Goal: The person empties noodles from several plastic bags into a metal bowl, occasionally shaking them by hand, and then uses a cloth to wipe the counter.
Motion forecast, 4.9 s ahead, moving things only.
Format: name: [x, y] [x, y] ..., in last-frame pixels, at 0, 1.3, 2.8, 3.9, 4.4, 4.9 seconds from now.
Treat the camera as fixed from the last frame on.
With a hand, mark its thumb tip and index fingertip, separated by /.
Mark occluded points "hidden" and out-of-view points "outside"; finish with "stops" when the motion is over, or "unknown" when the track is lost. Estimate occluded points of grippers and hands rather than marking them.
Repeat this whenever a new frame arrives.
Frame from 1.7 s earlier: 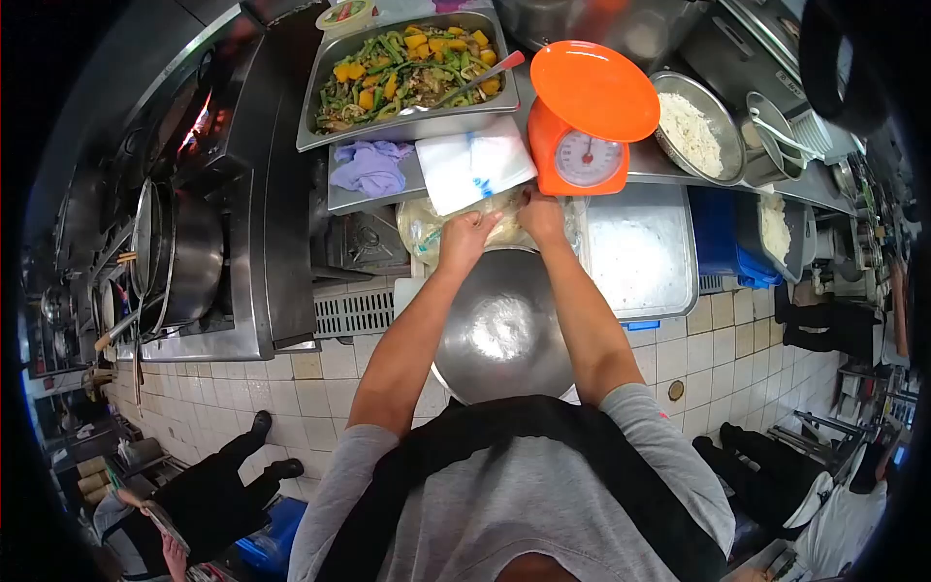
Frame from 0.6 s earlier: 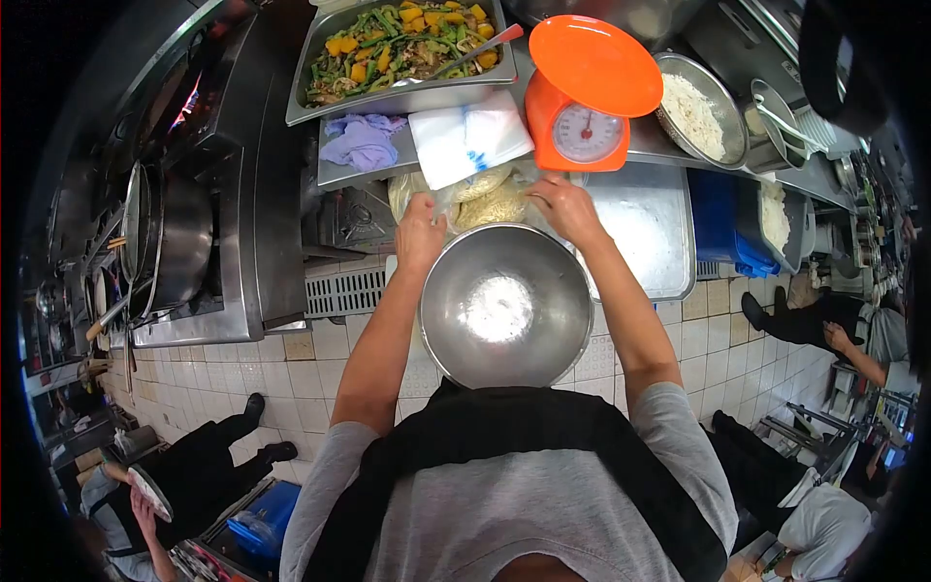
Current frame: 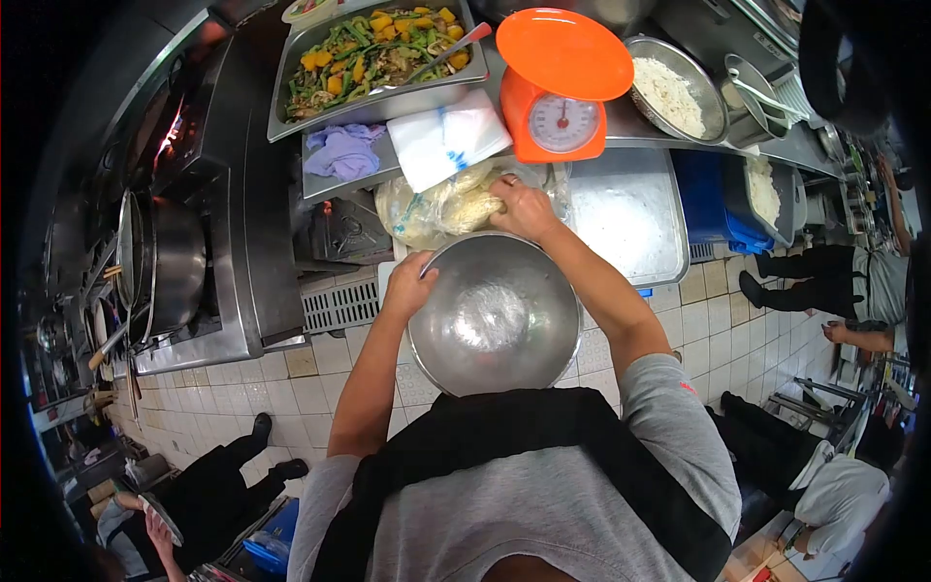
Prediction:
large steel mixing bowl: [495, 314] [495, 288] [518, 275] stops
clear bag of yellow noodles: [473, 211] [485, 300] [496, 341] [514, 310] [510, 289] [537, 281]
left hand: [438, 270]/[437, 251] [420, 265]/[421, 253] [511, 264]/[523, 254] [473, 240]/[484, 239] [470, 273]/[477, 258] [509, 296]/[514, 244]
right hand: [497, 215]/[495, 190] [520, 324]/[522, 313] [509, 291]/[504, 312] [540, 353]/[531, 345] [530, 318]/[531, 295] [534, 292]/[580, 252]

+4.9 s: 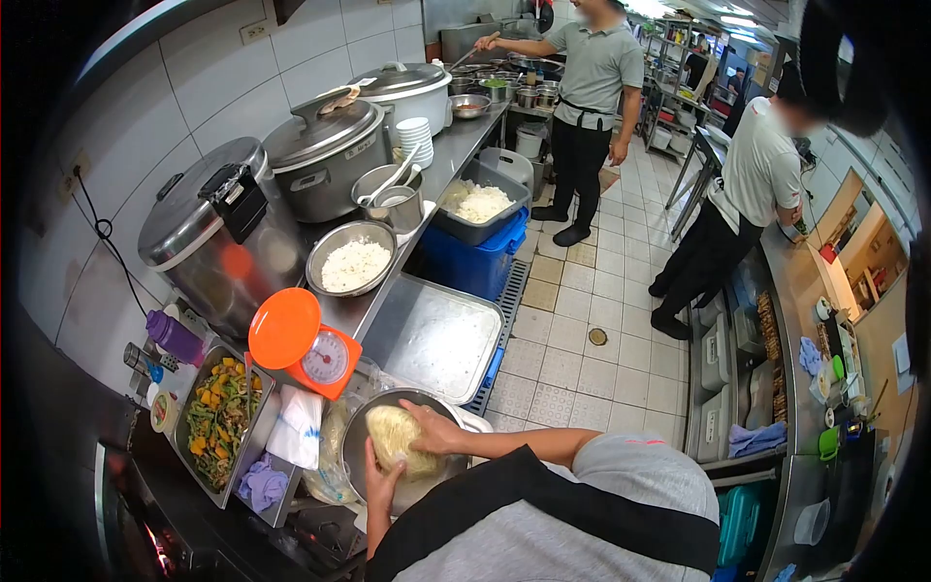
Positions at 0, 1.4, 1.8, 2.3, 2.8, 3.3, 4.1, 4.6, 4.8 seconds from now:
clear bag of yellow noodles: [402, 441] [417, 461] [421, 465] [421, 463] [418, 475] [412, 471] [421, 459] stops
left hand: [402, 463]/[376, 439] [394, 457]/[391, 453] [374, 462]/[373, 457] [396, 458]/[396, 451] [379, 468]/[383, 471] [372, 467]/[379, 470] [409, 466]/[403, 469] [416, 471]/[407, 452] [421, 472]/[416, 461]
right hand: [414, 446]/[406, 402] [416, 451]/[410, 446] [407, 447]/[409, 443] [429, 452]/[420, 442] [413, 463]/[416, 460] [407, 455]/[410, 452] [640, 208]/[644, 192] [669, 184]/[671, 166] [663, 175]/[664, 156]

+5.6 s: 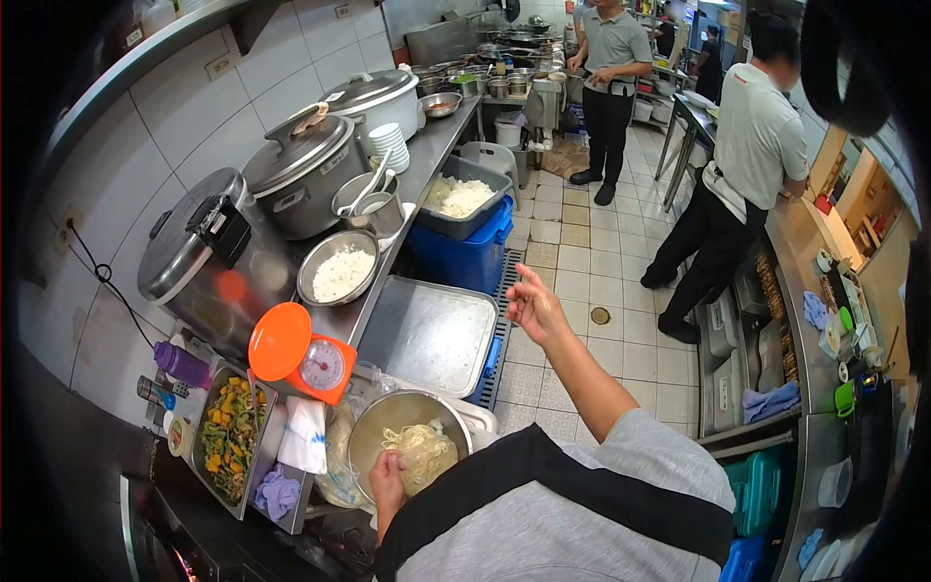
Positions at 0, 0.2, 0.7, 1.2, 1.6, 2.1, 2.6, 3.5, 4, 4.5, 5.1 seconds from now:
left hand: [394, 457]/[398, 453] [415, 461]/[409, 448] [426, 474]/[418, 457] [429, 476]/[428, 470] [409, 463]/[412, 467] [402, 454]/[408, 455] [374, 454]/[377, 452] [413, 464]/[408, 467] [428, 473]/[415, 465] [433, 471]/[430, 474] [429, 468]/[432, 473]
right hand: [518, 284]/[519, 265] [526, 294]/[530, 276] [563, 269]/[570, 251] [603, 193]/[623, 168] [550, 239]/[562, 218] [636, 132]/[651, 102] [445, 322]/[431, 305] [458, 468]/[459, 459] [422, 466]/[414, 460] [433, 473]/[431, 462] [428, 452]/[434, 448]

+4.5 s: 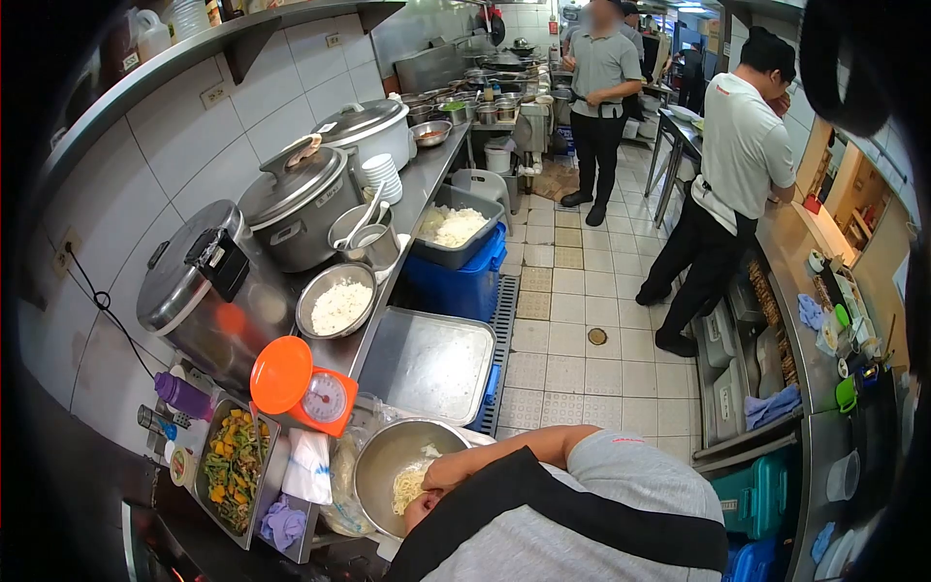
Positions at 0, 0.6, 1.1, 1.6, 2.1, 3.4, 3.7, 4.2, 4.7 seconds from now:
clear bag of yellow noodles: [416, 487] [423, 482] [430, 485] [430, 477] stops
left hand: [438, 498]/[435, 501] [435, 495]/[438, 500] [433, 520]/[427, 517] [416, 500]/[407, 498] [430, 487]/[419, 496] [412, 479]/[404, 473] [430, 494]/[410, 477] [419, 490]/[403, 486] [433, 500]/[414, 483]
right hand: [439, 501]/[437, 490] [433, 480]/[439, 476] [461, 483]/[453, 474] [441, 465]/[436, 455] [446, 458]/[443, 448] [448, 475]/[440, 452] [435, 460]/[443, 445] [444, 480]/[441, 459] [441, 464]/[437, 442]

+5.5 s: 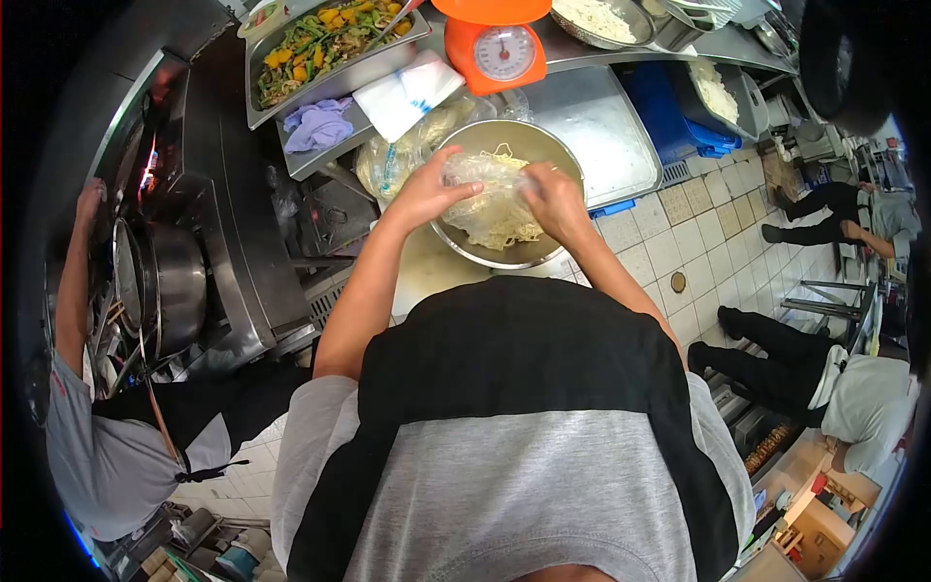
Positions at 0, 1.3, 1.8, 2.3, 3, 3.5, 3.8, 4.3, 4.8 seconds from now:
clear bag of yellow noodles: [487, 194] [496, 116] [512, 115] stops
clear bag of yellow noodles: [444, 124] [444, 124] [408, 139] [399, 126] [449, 141] [491, 197] [499, 223] [524, 234] [524, 236]
large clear outer plastic bag: [415, 147] [413, 141] [394, 158] [394, 162] [420, 141] stops
left hand: [481, 192]/[460, 154] [436, 165]/[433, 141] [394, 165]/[389, 156] [387, 160]/[376, 148] [418, 194]/[454, 183] [439, 217]/[472, 202] [446, 247]/[421, 200] [461, 245]/[458, 198] [466, 234]/[471, 200]
right hand: [522, 189]/[527, 171] [477, 114]/[472, 114] [422, 146]/[433, 131] [450, 139]/[428, 119] [511, 136]/[490, 112] [540, 223]/[534, 199] [529, 221]/[517, 202] [865, 259]/[883, 271] [504, 253]/[490, 206]

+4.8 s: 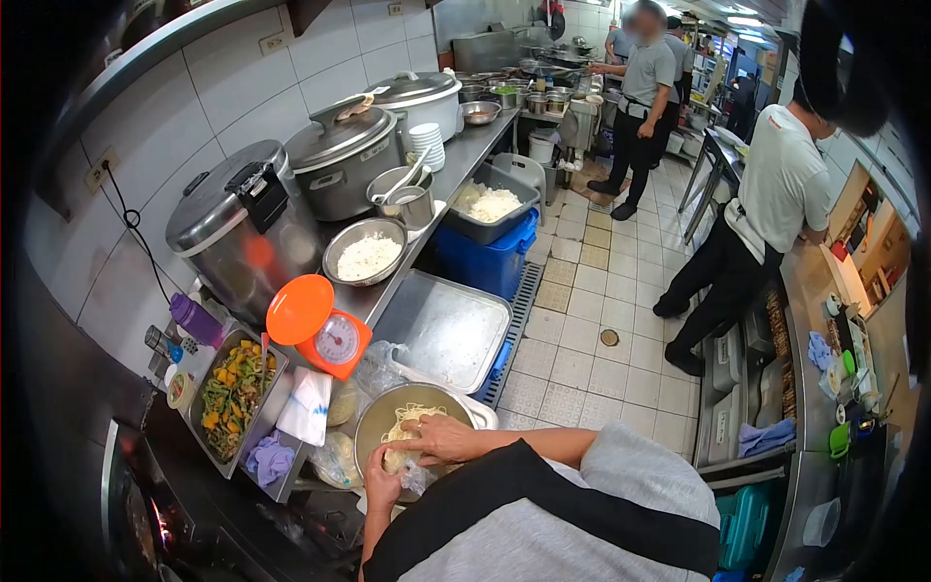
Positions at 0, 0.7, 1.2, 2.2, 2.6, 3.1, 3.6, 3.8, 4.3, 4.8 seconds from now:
clear bag of yellow noodles: [412, 448] [420, 457] [419, 447] [379, 446] [366, 429] [400, 444] [408, 444] [409, 442] [404, 433] [412, 424]
left hand: [404, 469]/[389, 447] [410, 473]/[398, 455] [393, 440]/[391, 427] [335, 416]/[341, 412] [333, 429]/[339, 421] [382, 453]/[380, 448] [419, 471]/[383, 448] [414, 478]/[379, 459] [378, 465]/[373, 458] [377, 449]/[372, 441]
right hand: [428, 462]/[391, 445] [406, 457]/[407, 449] [400, 438]/[410, 447] [420, 435]/[430, 441] [410, 417]/[413, 416] [442, 436]/[429, 437] [384, 409]/[389, 416] [398, 408]/[403, 408] [387, 371]/[394, 387] [381, 355]/[387, 371]

